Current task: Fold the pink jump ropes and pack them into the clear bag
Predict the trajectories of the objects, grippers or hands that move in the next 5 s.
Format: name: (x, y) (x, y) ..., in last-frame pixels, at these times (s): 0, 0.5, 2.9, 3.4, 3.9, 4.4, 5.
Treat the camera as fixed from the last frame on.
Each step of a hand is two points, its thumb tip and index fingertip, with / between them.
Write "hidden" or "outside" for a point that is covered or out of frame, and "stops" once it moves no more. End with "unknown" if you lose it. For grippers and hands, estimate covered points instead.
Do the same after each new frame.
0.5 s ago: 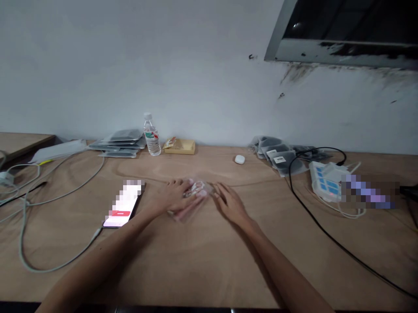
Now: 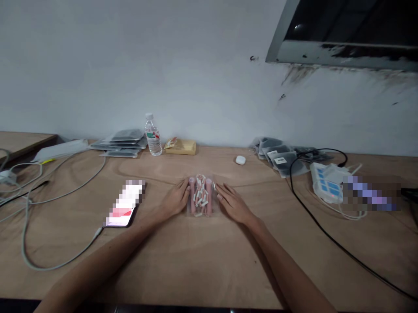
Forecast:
pink jump rope: (201, 197) (202, 196) (202, 196) (202, 196) (196, 195) (194, 188) (193, 191)
clear plastic bag: (201, 197) (202, 196) (202, 196) (202, 196) (197, 195) (191, 188) (190, 191)
left hand: (190, 187)/(194, 180) (185, 197)/(191, 183) (202, 247)/(198, 245) (186, 179)/(188, 181) (188, 187)/(192, 180) (201, 201)/(195, 181) (201, 204)/(198, 182)

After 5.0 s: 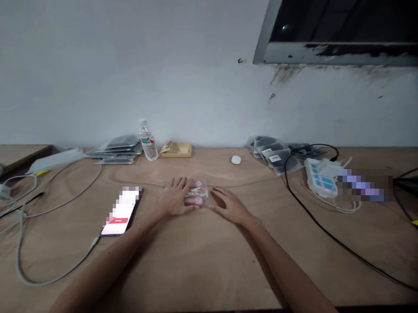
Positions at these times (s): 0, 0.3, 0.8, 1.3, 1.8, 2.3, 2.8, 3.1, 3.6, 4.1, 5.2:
pink jump rope: (189, 194) (190, 195) (192, 199) (207, 197) (207, 195) (213, 195) (226, 190) (221, 193) (194, 197) (199, 199) (195, 202)
clear plastic bag: (187, 194) (187, 195) (189, 198) (188, 195) (187, 194) (186, 192) (178, 179) (177, 174) (188, 172) stops
left hand: (198, 207)/(195, 184) (197, 209)/(195, 184) (200, 213)/(197, 186) (199, 212)/(194, 188) (199, 210)/(193, 183) (195, 210)/(194, 184) (179, 190)/(180, 178) (178, 183)/(176, 173) (188, 187)/(189, 175) (200, 210)/(202, 190) unknown
right hand: (210, 205)/(209, 191) (212, 205)/(208, 194) (211, 200)/(206, 197) (223, 198)/(221, 183) (214, 206)/(211, 188) (215, 207)/(212, 188) (228, 197)/(225, 184) (222, 201)/(220, 187) (197, 206)/(193, 191) (208, 194)/(203, 185) (211, 170)/(194, 185)

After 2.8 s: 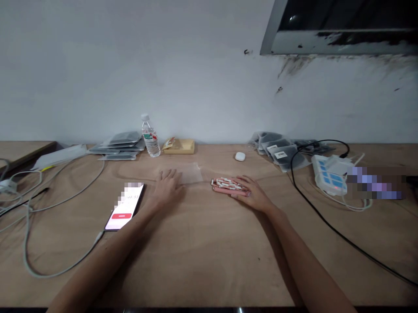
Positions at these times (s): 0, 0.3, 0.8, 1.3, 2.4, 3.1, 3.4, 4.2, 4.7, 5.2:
pink jump rope: (231, 186) (224, 189) (198, 193) (203, 195) (202, 198) (199, 194) (202, 199) (205, 200) (204, 200) (199, 190)
clear plastic bag: (181, 175) (180, 170) (191, 168) stops
left hand: (182, 186)/(182, 175) (181, 179)/(179, 169) (191, 184)/(192, 171) (203, 207)/(206, 186) unknown
right hand: (232, 193)/(228, 181) (226, 197)/(223, 184) (200, 202)/(197, 187) (211, 190)/(206, 182) (214, 166)/(197, 181) (204, 166)/(186, 173) (206, 175)/(189, 172) (209, 183)/(189, 175) (209, 172)/(187, 175) (213, 162)/(197, 165)

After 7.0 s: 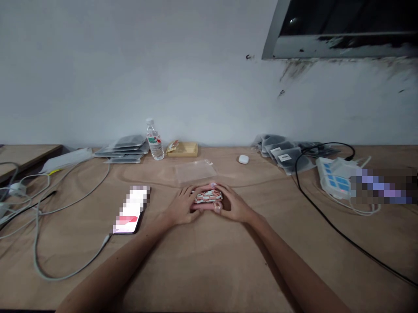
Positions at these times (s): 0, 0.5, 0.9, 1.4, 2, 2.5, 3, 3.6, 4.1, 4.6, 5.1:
pink jump rope: (206, 197) (207, 196) (207, 197) (206, 198) (220, 195) (227, 195) (226, 193) (220, 193) (214, 197) stops
clear plastic bag: (195, 171) (195, 171) (195, 171) (195, 171) (190, 175) (186, 179) (188, 187) (198, 194) (199, 196) stops
left hand: (202, 210)/(205, 189) (202, 211)/(204, 188) (202, 209)/(202, 189) (200, 204)/(200, 187) (185, 177)/(182, 167) (189, 181)/(185, 170) (194, 195)/(190, 175) (208, 210)/(200, 184) stops
right hand: (215, 208)/(213, 184) (214, 201)/(211, 183) (214, 200)/(211, 185) (211, 207)/(206, 188) (225, 207)/(221, 186) (235, 205)/(228, 187) (232, 201)/(228, 186) (224, 199)/(221, 184) (230, 200)/(226, 182) (231, 208)/(226, 185) (229, 204)/(223, 185)

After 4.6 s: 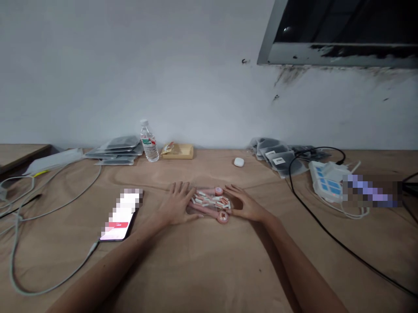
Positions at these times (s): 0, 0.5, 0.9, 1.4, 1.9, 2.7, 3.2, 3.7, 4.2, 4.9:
pink jump rope: (210, 203) (209, 203) (208, 201) (204, 201) (201, 203) (199, 200) (195, 194) (195, 195) (194, 196) (199, 205)
left hand: (201, 217)/(196, 189) (200, 216)/(196, 189) (201, 217)/(196, 189) (201, 217)/(197, 189) (208, 220)/(199, 192) (201, 214)/(198, 187) (197, 206)/(194, 184) (198, 208)/(195, 185) (198, 209)/(192, 184) (196, 191)/(193, 192)
right hand: (225, 212)/(221, 189) (224, 208)/(217, 188) (226, 218)/(220, 190) (217, 218)/(215, 189) (217, 217)/(213, 192) (216, 215)/(219, 183) (218, 202)/(218, 186) (217, 205)/(214, 189) (210, 213)/(207, 192) (218, 198)/(216, 187)

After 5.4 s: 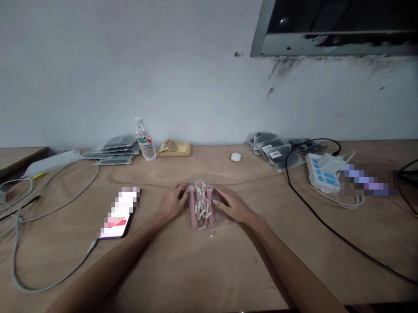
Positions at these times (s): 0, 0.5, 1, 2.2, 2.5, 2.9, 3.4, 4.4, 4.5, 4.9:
pink jump rope: (202, 205) (201, 199) (202, 198) (202, 198) (202, 199) (195, 194) (190, 197) (191, 198) (192, 198) (195, 198)
clear plastic bag: (202, 206) (202, 199) (203, 198) (203, 198) (203, 200) (195, 195) (188, 196) stops
left hand: (188, 190)/(190, 186) (186, 196)/(188, 183) (190, 207)/(189, 186) (193, 202)/(191, 186) (191, 198)/(193, 191) (192, 194)/(191, 184) (199, 210)/(197, 185) stops
right hand: (214, 202)/(210, 185) (220, 195)/(214, 185) (223, 198)/(216, 185) (222, 198)/(217, 187) (222, 196)/(221, 178) (218, 199)/(213, 191) (211, 208)/(210, 184) (212, 205)/(207, 193) (210, 205)/(205, 193) (210, 201)/(207, 199)

